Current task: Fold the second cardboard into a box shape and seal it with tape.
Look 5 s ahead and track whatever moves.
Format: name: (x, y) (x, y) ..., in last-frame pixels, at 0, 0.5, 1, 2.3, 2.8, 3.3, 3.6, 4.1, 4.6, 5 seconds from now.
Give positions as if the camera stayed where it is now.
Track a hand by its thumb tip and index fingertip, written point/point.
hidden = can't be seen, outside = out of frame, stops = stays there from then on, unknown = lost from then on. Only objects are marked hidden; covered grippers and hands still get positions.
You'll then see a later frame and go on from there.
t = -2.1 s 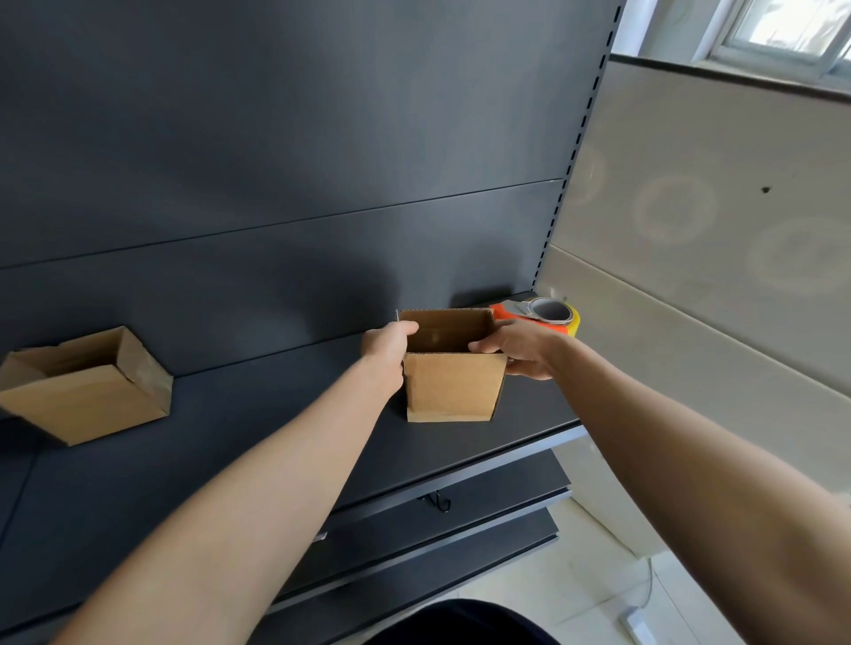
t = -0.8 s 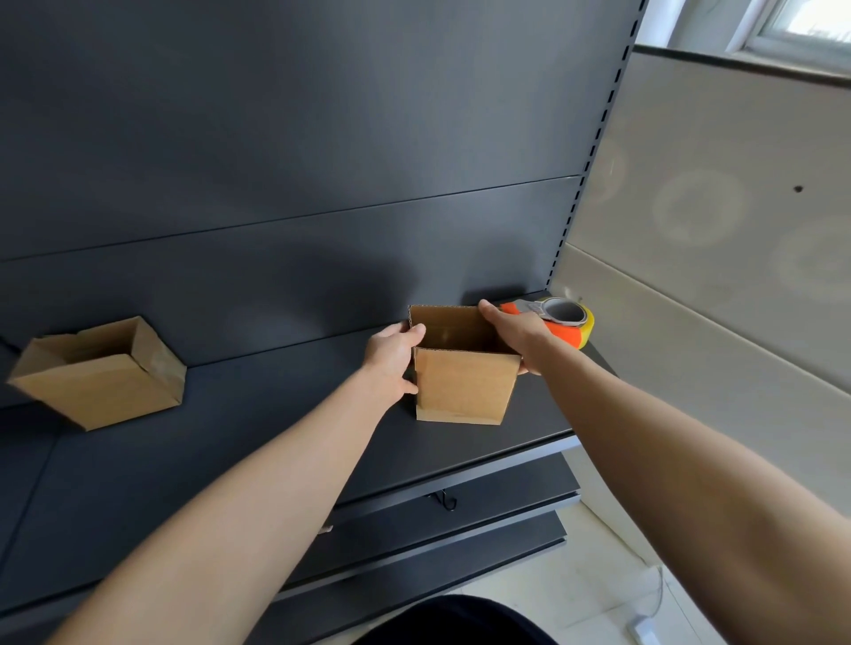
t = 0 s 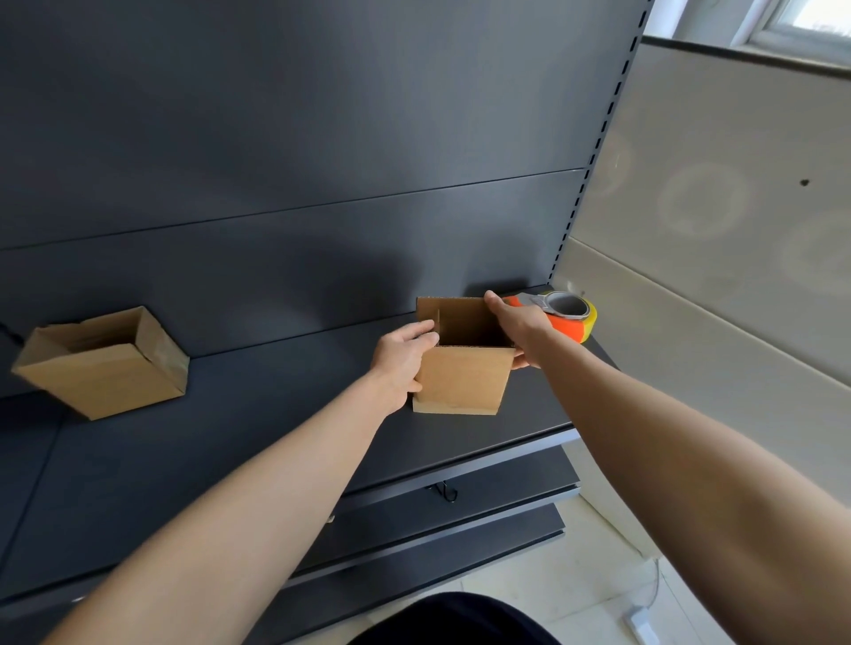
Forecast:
small brown cardboard box: (463, 356) (463, 359) (465, 359) (464, 371) (488, 358) (495, 352) (495, 352) (487, 358) stops
orange tape dispenser: (558, 314) (558, 314) (558, 314) (558, 314) (550, 316) (553, 319) (553, 277) (540, 287) (535, 288) (528, 290)
left hand: (433, 336)/(435, 321) (438, 340)/(431, 320) (453, 348)/(437, 326) (460, 346)/(450, 340) (483, 334)/(470, 331) (489, 328)/(477, 329) (491, 329)/(478, 328) (469, 323)/(474, 325) (474, 286)/(481, 291) (467, 294)/(477, 301)
right hand: (484, 290)/(500, 320) (509, 324)/(501, 327) (505, 340)/(494, 325) (497, 329)/(494, 317) (526, 307)/(524, 314) (563, 321)/(554, 309) (564, 254)/(566, 267) (532, 242)/(544, 271) (522, 240)/(535, 270) (512, 241)/(530, 271)

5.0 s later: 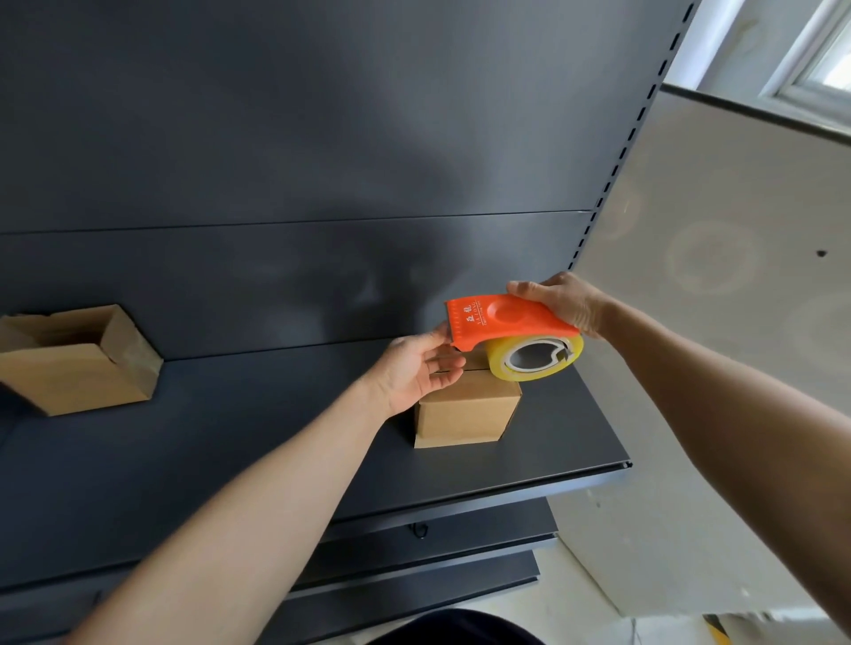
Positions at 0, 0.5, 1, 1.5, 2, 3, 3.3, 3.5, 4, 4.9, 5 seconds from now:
small brown cardboard box: (464, 403) (464, 403) (464, 403) (464, 403) (461, 400) (466, 400) (469, 398) (474, 396) (473, 386) (482, 385) (482, 385)
orange tape dispenser: (516, 334) (514, 338) (504, 338) (487, 344) (485, 343) (490, 343) (494, 342) (505, 341) (608, 337) (623, 362) (613, 365)
left hand: (450, 332)/(460, 341) (434, 345)/(440, 350) (419, 339)/(402, 356) (411, 364)/(401, 384) (421, 361)/(409, 391) (459, 398)/(431, 343) (456, 404)/(437, 349) (462, 405)/(442, 346) (447, 403)/(438, 346) (459, 404)/(441, 345) (458, 406)/(440, 345)
right hand: (503, 282)/(520, 313) (495, 304)/(519, 327) (472, 312)/(507, 324) (449, 322)/(489, 324) (447, 321)/(489, 322) (447, 319)/(487, 318) (455, 322)/(492, 325) (471, 319)/(502, 325) (568, 323)/(601, 327) (588, 352)/(616, 354) (576, 357)/(609, 356)

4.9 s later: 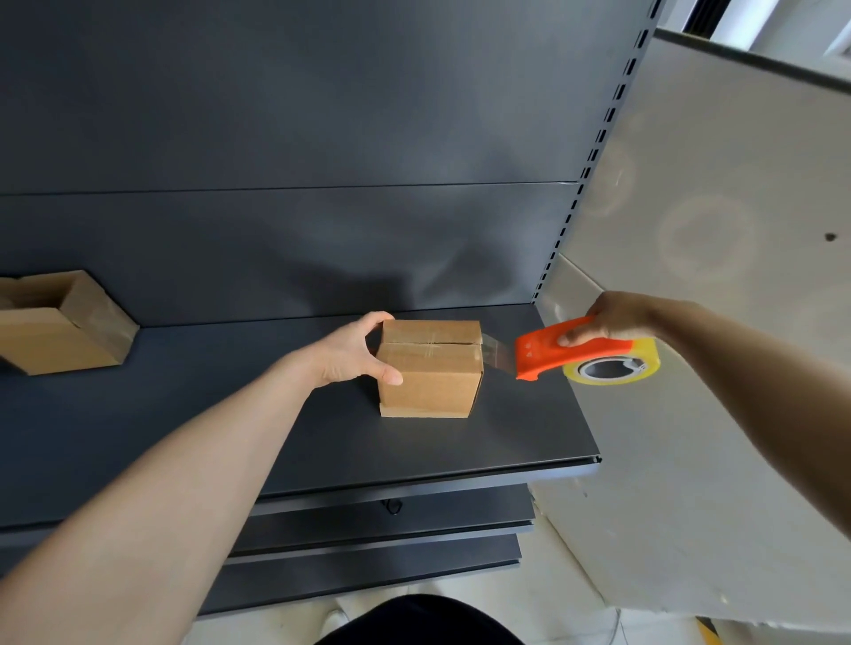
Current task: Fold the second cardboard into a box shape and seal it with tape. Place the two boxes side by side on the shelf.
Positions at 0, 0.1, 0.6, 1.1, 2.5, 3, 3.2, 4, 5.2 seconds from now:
small brown cardboard box: (431, 368) (431, 368) (428, 370) (434, 374) (435, 376) (431, 347) (435, 366) (396, 340) outside
orange tape dispenser: (588, 351) (577, 354) (546, 354) (525, 359) (552, 337) stops
left hand: (404, 387)/(400, 325) (403, 388)/(399, 324) (397, 340)/(396, 323) (398, 339)/(403, 325) (406, 340)/(385, 347) (395, 361)/(390, 341) (381, 371)/(389, 357) (355, 352)/(348, 328) outside
right hand: (554, 339)/(588, 342) (541, 343)/(579, 344) (500, 349)/(536, 336) (500, 351)/(523, 345) (464, 347)/(477, 352) (465, 349)/(472, 357) (466, 365)/(477, 359) (447, 304)/(438, 334) (60, 305)/(88, 324)

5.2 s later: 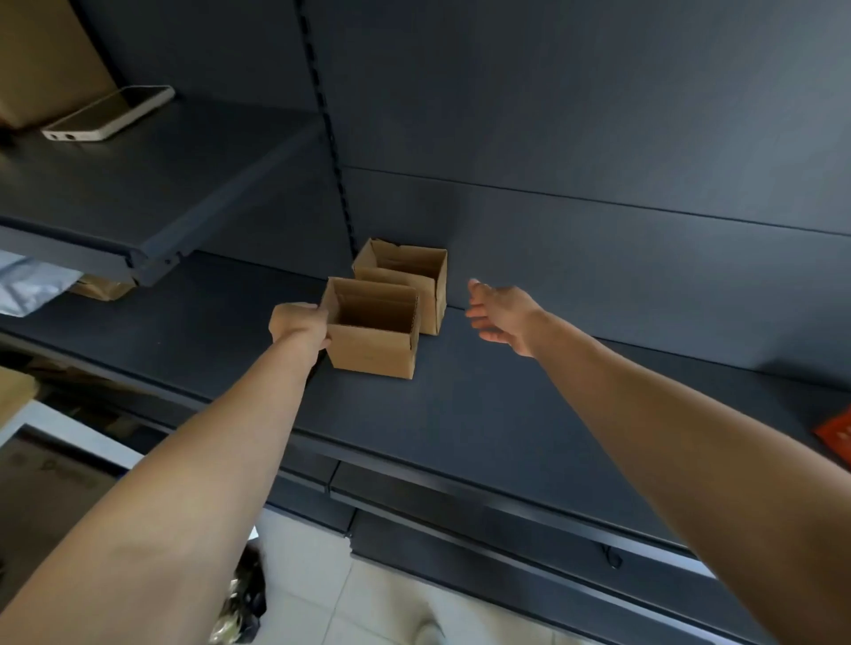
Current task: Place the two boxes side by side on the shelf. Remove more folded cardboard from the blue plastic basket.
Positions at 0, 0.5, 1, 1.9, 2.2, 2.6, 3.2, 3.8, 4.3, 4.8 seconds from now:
small brown cardboard box: (374, 327) (376, 322) (367, 319) (352, 318) stops
small brown cardboard box: (406, 273) (398, 266) (369, 261) stops
left hand: (323, 311)/(321, 307) (320, 299)/(320, 316) (331, 298)/(319, 313) (326, 306)/(331, 295) (270, 419)/(249, 381) unknown
right hand: (470, 284)/(467, 303) (433, 250)/(422, 280) (410, 253)/(406, 286) (380, 287)/(377, 255) (339, 386)/(322, 320) outside unknown

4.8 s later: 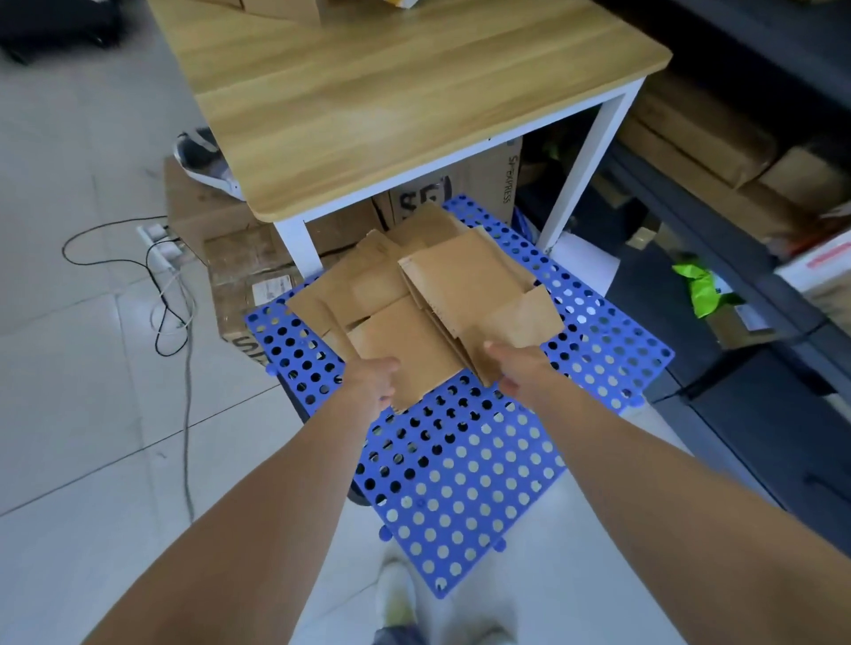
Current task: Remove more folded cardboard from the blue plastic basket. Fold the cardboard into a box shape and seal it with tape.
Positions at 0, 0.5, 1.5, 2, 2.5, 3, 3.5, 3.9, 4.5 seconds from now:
flattened cardboard box: (402, 350) (404, 347) outside hidden hidden outside outside hidden hidden
left hand: (398, 363)/(391, 370) (393, 350)/(376, 358) outside unknown
right hand: (488, 343)/(508, 354) (484, 341)/(491, 343) unknown

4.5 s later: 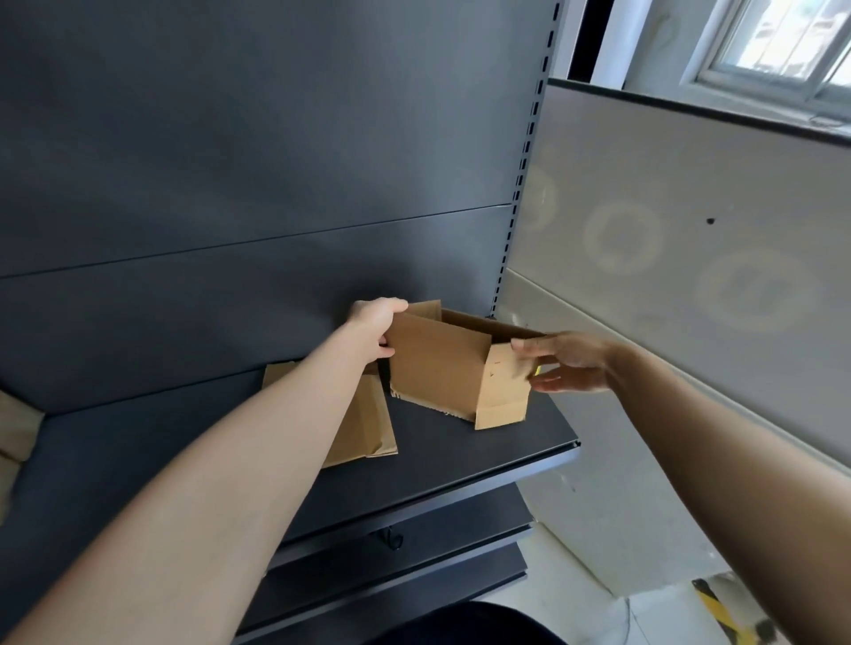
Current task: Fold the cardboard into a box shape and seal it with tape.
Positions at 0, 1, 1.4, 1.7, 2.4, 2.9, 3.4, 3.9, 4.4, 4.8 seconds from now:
cardboard carton with loose flaps: (460, 363) (426, 391) (415, 392) (416, 392) (432, 390) (431, 386) (433, 391) (438, 399) stops
left hand: (409, 308)/(391, 309) (393, 356)/(378, 371) (380, 363)/(360, 374) (389, 357)/(365, 376) (398, 359)/(377, 352) (406, 361)/(369, 347) (401, 376)/(382, 345) (379, 372)/(394, 351) (398, 400)/(397, 351) (406, 406)/(388, 344)
right hand: (510, 352)/(512, 355) (456, 343)/(474, 335) (452, 350)/(458, 333) (465, 356)/(452, 333) (441, 333)/(445, 348) (436, 320)/(456, 340) (439, 322)/(461, 342) (465, 328)/(464, 354) (456, 338)/(471, 357) (455, 334)/(474, 354)

